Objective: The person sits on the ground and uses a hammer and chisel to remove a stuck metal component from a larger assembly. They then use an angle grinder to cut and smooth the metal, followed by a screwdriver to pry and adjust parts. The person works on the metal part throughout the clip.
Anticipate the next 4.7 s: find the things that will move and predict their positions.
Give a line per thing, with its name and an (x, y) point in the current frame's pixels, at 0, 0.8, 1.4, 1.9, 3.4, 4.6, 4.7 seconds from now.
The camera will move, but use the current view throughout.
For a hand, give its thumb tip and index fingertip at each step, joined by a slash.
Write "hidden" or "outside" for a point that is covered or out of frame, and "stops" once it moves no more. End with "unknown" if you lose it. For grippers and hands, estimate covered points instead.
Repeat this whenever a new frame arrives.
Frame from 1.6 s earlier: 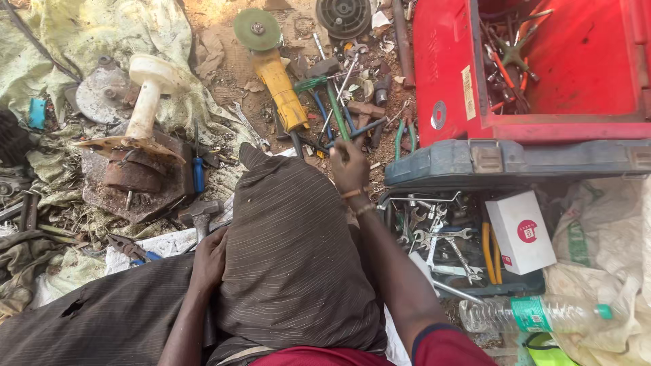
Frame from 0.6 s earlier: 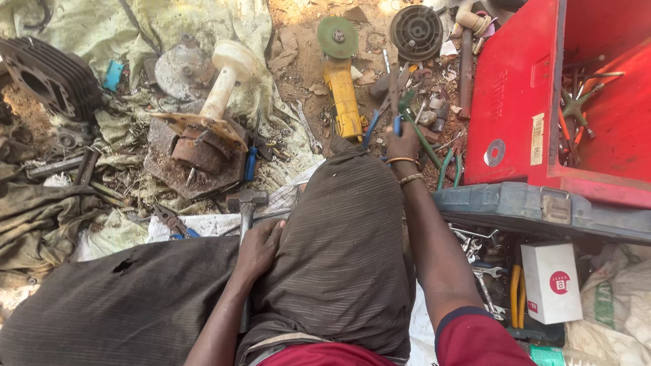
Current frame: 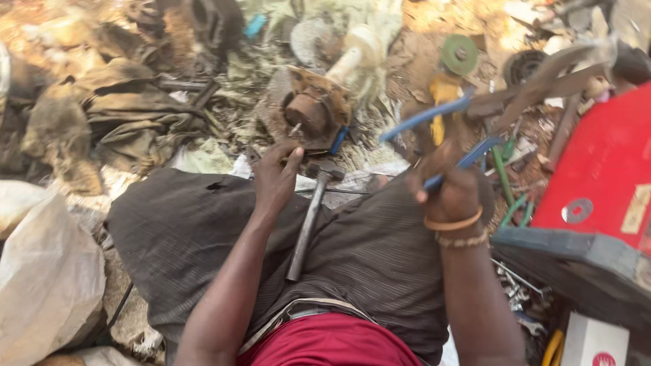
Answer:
blue-handled snips: (483, 120) (318, 149) (317, 146) (318, 163) (514, 139) (501, 123) (501, 123)
left hand: (302, 148)/(300, 143) (312, 92)/(303, 98) (306, 90)/(302, 91) (254, 147)/(249, 139) (286, 161)/(276, 142) (331, 145)/(312, 104) (333, 140)/(312, 104)
right hand: (447, 143)/(442, 100) (334, 174)/(304, 161) (318, 170)/(297, 169) (315, 187)/(306, 185) (508, 151)/(527, 147) (328, 110)/(328, 94) (324, 112)/(324, 95)

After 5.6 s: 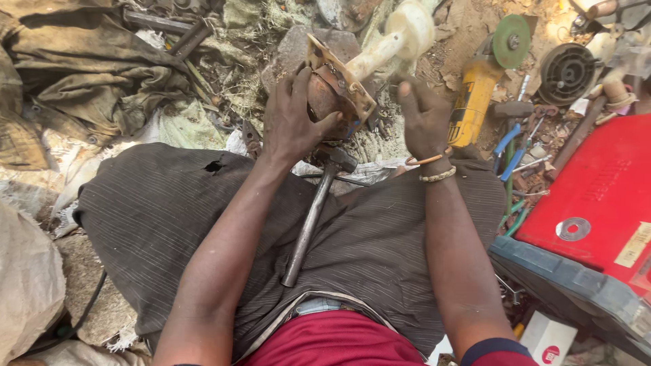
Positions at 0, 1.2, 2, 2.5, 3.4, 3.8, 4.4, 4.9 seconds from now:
blue-handled screwdriver: hidden (349, 144) (364, 79) (365, 56) (344, 119) (350, 137) (345, 106) (341, 81)
left hand: (340, 119)/(306, 68) (340, 124)/(294, 79) (342, 127)/(297, 78) (343, 131)/(306, 79) (338, 124)/(294, 81) (335, 127)/(300, 96) (321, 126)/(290, 98) (334, 135)/(295, 100)
right hand: (403, 88)/(396, 78) (341, 157)/(350, 144) (335, 44)/(365, 54) outside (329, 132)/(334, 120) (334, 148)/(340, 136) (310, 118)/(317, 112) (323, 28)/(356, 49)

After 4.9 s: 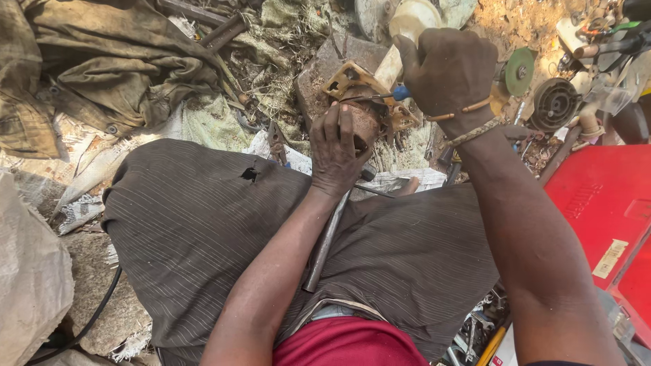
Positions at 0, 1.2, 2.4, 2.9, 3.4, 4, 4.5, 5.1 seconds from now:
rusty motor assembly with white plastic column: (374, 91) (381, 96) (370, 90) (382, 93) (389, 90) (385, 101) (361, 85) (376, 90)
blue-handled screwdriver: (392, 95) (392, 165) (383, 104) (418, 144) (447, 178) (428, 152) (381, 90) (408, 84)
left hand: (372, 145)/(347, 109) (380, 141)/(347, 99) (384, 141)/(350, 100) (383, 142)/(355, 100) (383, 142)/(354, 89) (347, 110)/(359, 120) (326, 107)/(300, 88) (376, 146)/(335, 92)
right hand: (398, 44)/(427, 70) (388, 175)/(398, 159) (384, 72)/(408, 90) (370, 102)/(403, 105) (472, 169)/(453, 187) (405, 163)/(424, 145) (382, 98)/(384, 87) (391, 99)/(405, 89)

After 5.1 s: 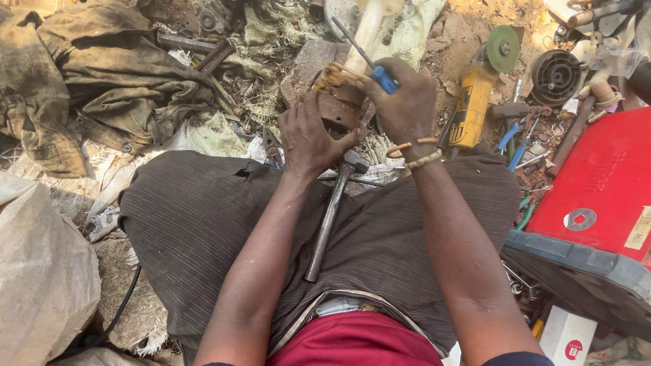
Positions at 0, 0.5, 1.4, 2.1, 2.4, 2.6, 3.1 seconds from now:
rusty motor assembly with white plastic column: (348, 79) (346, 74) (342, 73) (321, 79) (349, 89) (344, 73) (336, 60)
blue-handled screwdriver: (373, 68) (377, 147) (350, 114) (364, 78) (369, 63) (373, 53) (377, 117)
left hand: (359, 133)/(313, 88) (356, 127)/(307, 88) (359, 115)/(309, 93) (355, 104)/(301, 93) (366, 128)/(317, 98) (364, 126)/(312, 94) (359, 104)/(306, 71)
right hand: (360, 84)/(372, 73) (370, 150)/(379, 135) (347, 130)/(351, 118) unknown

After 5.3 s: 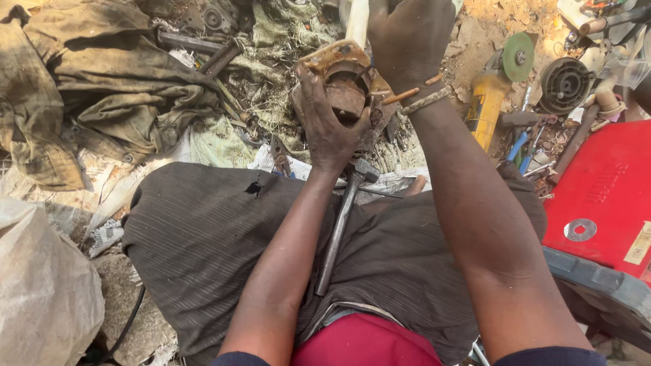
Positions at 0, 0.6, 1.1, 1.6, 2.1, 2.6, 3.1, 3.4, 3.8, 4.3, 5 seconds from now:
rusty motor assembly with white plastic column: (346, 66) (352, 63) (349, 65) (344, 68) (346, 66) (344, 69) (347, 65) (347, 65) (353, 68) (347, 63) (265, 99)
blue-handled screwdriver: hidden (384, 44) (390, 75) (374, 48) (408, 134) (376, 140) (388, 81) (408, 107) (422, 125) (420, 130) (416, 136)
left hand: (369, 111)/(315, 76) (370, 112)/(310, 72) (366, 113)/(318, 79) (359, 116)/(313, 79) (357, 117)/(311, 82) (361, 115)/(321, 78) (360, 119)/(324, 81) (358, 126)/(324, 79) (307, 116)/(320, 83) (311, 98)/(368, 115) (317, 132)/(320, 77)

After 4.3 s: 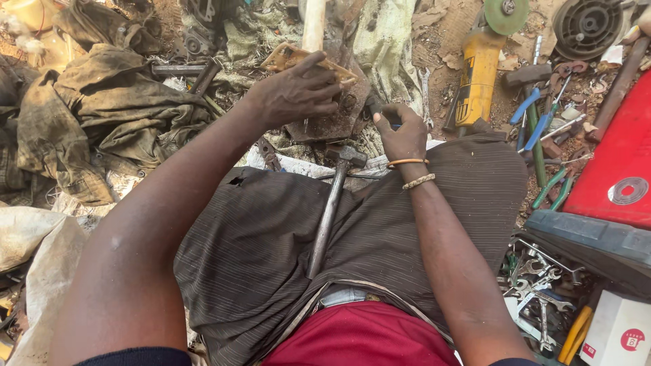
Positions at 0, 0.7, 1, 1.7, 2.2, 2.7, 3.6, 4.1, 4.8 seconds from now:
rusty motor assembly with white plastic column: (310, 61) (232, 107) (237, 113) (233, 126) (230, 125) (224, 123) (216, 122) (240, 125) (233, 119)
steel-handled hammer: (332, 203) (332, 203) (330, 200) (460, 152) (416, 128) (398, 123) (424, 122) (395, 135) (360, 152)
left hand: (280, 99)/(337, 103) (282, 127)/(270, 78) (298, 138)/(280, 72) (303, 137)/(279, 84) (301, 137)/(278, 81) (294, 132)/(275, 76) (290, 135)/(272, 84) (311, 139)/(290, 84) (305, 136)/(286, 76)
right hand: (377, 117)/(385, 109) (347, 148)/(355, 153) (321, 200)/(346, 160) (458, 134)/(461, 124) (401, 122)/(413, 110) (388, 119)/(393, 110) (416, 103)/(423, 103) (373, 124)/(381, 120) (347, 143)/(354, 141)

